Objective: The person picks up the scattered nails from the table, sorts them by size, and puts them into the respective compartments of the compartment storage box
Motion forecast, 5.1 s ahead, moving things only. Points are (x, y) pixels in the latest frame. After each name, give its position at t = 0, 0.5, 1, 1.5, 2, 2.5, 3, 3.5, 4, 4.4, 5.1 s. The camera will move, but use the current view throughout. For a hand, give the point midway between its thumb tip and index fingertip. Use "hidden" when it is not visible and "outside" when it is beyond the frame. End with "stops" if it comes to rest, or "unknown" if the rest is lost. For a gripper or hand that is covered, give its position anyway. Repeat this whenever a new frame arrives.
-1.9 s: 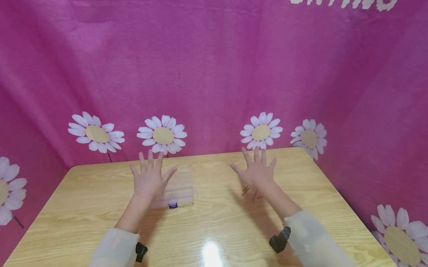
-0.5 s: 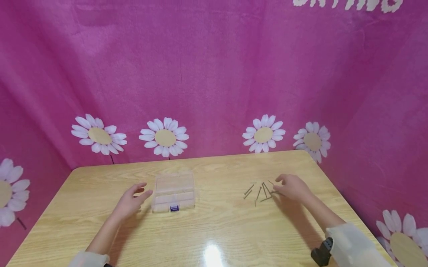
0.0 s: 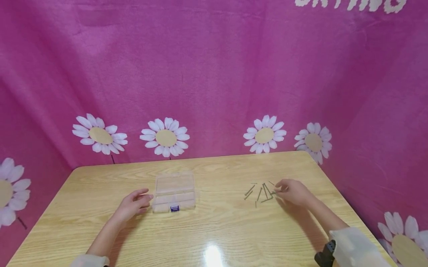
short metal nail: (274, 193) (274, 193) (274, 193) (275, 193) (275, 192) (274, 191) (264, 185) (242, 183) (217, 183) (200, 186) (179, 193)
right hand: (276, 188) (278, 190) (277, 192) (277, 192) (277, 192) (276, 189) (266, 185) (247, 182) (224, 182) (207, 185) (188, 191)

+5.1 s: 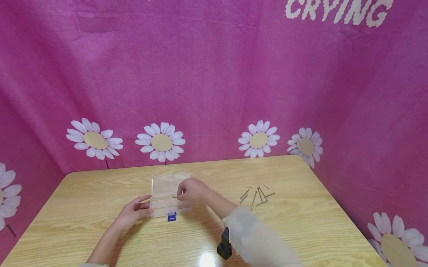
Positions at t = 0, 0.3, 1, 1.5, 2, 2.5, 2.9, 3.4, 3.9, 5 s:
short metal nail: (175, 197) (165, 202) (156, 209) (155, 211) (155, 209) (157, 216) stops
right hand: (184, 195) (174, 200) (165, 207) (163, 207) (164, 207) (168, 207) (170, 203) (181, 201) (189, 201) (228, 188)

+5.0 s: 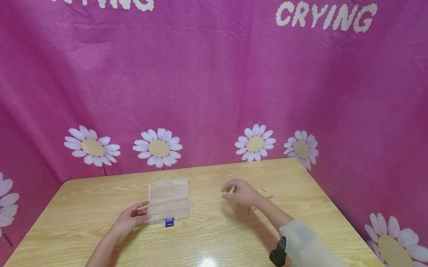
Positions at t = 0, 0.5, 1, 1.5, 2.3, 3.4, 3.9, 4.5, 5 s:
long metal nail: (270, 197) (270, 197) (270, 197) (270, 197) (266, 199) (266, 197) (262, 195) (250, 192) (238, 191)
right hand: (225, 191) (246, 187) (262, 186) (269, 190) (269, 194) (271, 195) (266, 193) (256, 189) (244, 188)

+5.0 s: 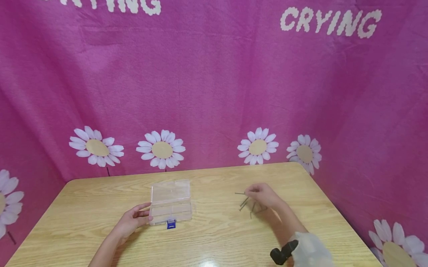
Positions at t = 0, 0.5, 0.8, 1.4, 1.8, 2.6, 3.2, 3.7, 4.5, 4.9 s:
long metal nail: (241, 194) (227, 196) (220, 196) (205, 200) (195, 203) (180, 207) (168, 210) (163, 212) (161, 219) (161, 219)
right hand: (247, 191) (234, 191) (227, 193) (214, 197) (205, 198) (190, 202) (179, 205) (174, 207) (174, 208) (181, 205)

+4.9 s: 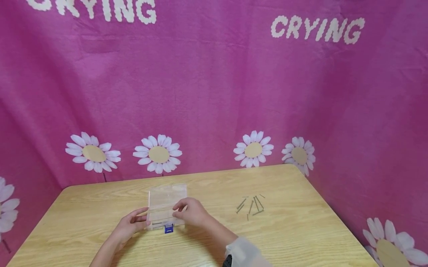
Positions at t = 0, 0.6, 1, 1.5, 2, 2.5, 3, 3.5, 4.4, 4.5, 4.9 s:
right hand: (178, 209) (199, 205) (211, 202) (228, 199) (243, 199) (254, 199) (260, 204) (262, 207) (262, 207) stops

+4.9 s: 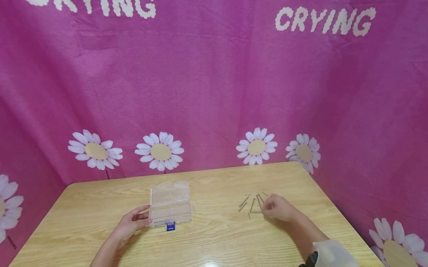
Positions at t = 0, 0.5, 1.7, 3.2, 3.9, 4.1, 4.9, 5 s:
long metal nail: (256, 212) (253, 208) (224, 205) (196, 203) (179, 211) (175, 211) (161, 214) (161, 214)
right hand: (264, 209) (260, 206) (232, 202) (207, 201) (190, 208) (187, 209) (175, 211) (174, 211)

